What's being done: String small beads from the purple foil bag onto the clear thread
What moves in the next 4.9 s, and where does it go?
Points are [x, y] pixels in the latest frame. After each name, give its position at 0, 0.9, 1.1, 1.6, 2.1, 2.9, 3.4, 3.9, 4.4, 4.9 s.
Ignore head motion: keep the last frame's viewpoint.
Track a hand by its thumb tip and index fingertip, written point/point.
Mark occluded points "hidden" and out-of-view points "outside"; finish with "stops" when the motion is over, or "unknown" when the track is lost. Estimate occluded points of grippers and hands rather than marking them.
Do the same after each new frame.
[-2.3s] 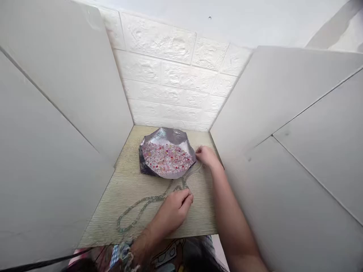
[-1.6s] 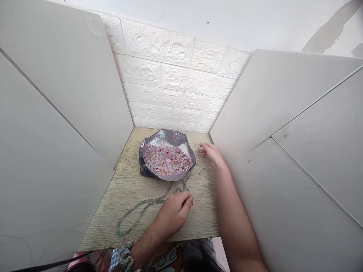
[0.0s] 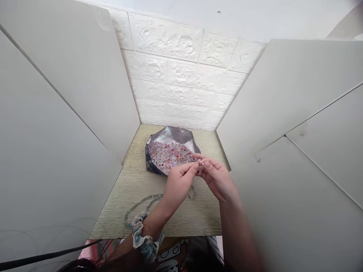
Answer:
clear thread strung with beads: [192, 189] [191, 188] [191, 188] [191, 192] [190, 194] [197, 184] [199, 185] [198, 184] [199, 185] [201, 179]
left hand: [200, 165]/[205, 173] [194, 165]/[192, 175] [191, 164]/[191, 174] [184, 158]/[183, 169] [166, 152]/[167, 162] [145, 147]/[146, 154] [163, 151]/[166, 158] [173, 155]/[177, 165] [166, 154]/[170, 160] [161, 155]/[165, 161]
right hand: [204, 162]/[199, 165] [208, 163]/[206, 165] [209, 162]/[206, 163] [221, 153]/[217, 158] [287, 116]/[275, 114] [345, 90]/[313, 91] [223, 149]/[230, 158] [180, 167]/[177, 163] [230, 136]/[225, 143] unknown

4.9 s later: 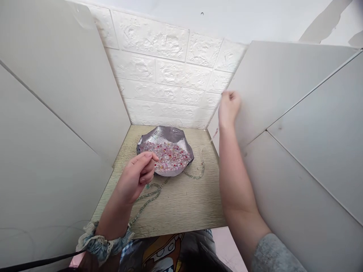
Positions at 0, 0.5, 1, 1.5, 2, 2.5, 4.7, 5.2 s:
clear thread strung with beads: [192, 176] [190, 176] [189, 175] [190, 177] [165, 187] [178, 199] [190, 52] [194, 60]
left hand: [151, 155]/[156, 161] [153, 157]/[158, 163] [159, 162]/[161, 173] [161, 164]/[163, 174] [173, 134]/[177, 145] [215, 73]/[233, 91] [142, 84]/[151, 98] [148, 88]/[153, 102]

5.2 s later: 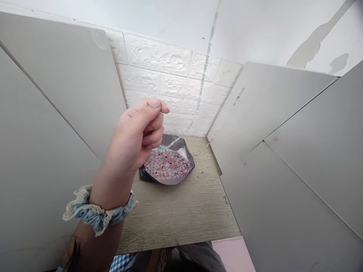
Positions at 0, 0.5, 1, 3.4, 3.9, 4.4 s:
clear thread strung with beads: [202, 83] [207, 67] [201, 130] [206, 36] [182, 37] [193, 94]
left hand: [160, 104]/[165, 116] [145, 100]/[150, 112] [114, 93]/[126, 106] [101, 88]/[107, 94] [105, 83]/[116, 95] [98, 85]/[108, 93]

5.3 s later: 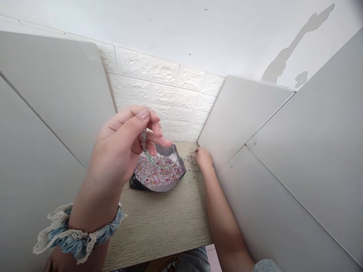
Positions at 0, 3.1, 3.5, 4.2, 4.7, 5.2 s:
clear thread strung with beads: [190, 160] [187, 157] [191, 163] [196, 165] [203, 167] [193, 164]
left hand: [147, 114]/[157, 123] [64, 90]/[87, 90] [146, 88]/[154, 89] unknown
right hand: [198, 154]/[195, 152] [201, 116]/[200, 123] [192, 152]/[192, 159] [199, 164]/[205, 149] [205, 161]/[206, 150] [182, 163]/[171, 161]

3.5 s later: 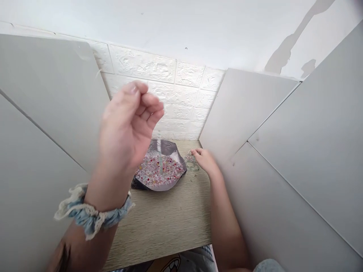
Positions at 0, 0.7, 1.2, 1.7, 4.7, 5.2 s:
clear thread strung with beads: [191, 162] [195, 165] [201, 167] [193, 163] [189, 172] [187, 168]
right hand: [193, 150]/[193, 158] [200, 163]/[206, 147] [206, 159]/[207, 148] [182, 162]/[171, 160] unknown

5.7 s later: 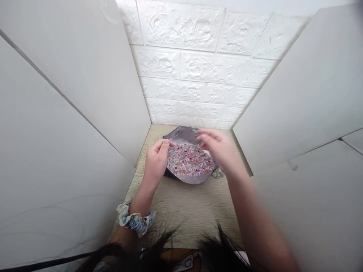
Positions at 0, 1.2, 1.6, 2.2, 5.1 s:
clear thread strung with beads: [218, 172] [223, 152] [225, 160] [227, 160] [228, 154]
left hand: [168, 141]/[172, 147] [164, 140]/[169, 145] [159, 138]/[165, 142] [174, 140]/[178, 138] [170, 140]/[175, 143]
right hand: [203, 136]/[198, 132] [185, 163]/[178, 156] [175, 166]/[172, 165] [194, 160]/[186, 159] [227, 160]/[217, 164]

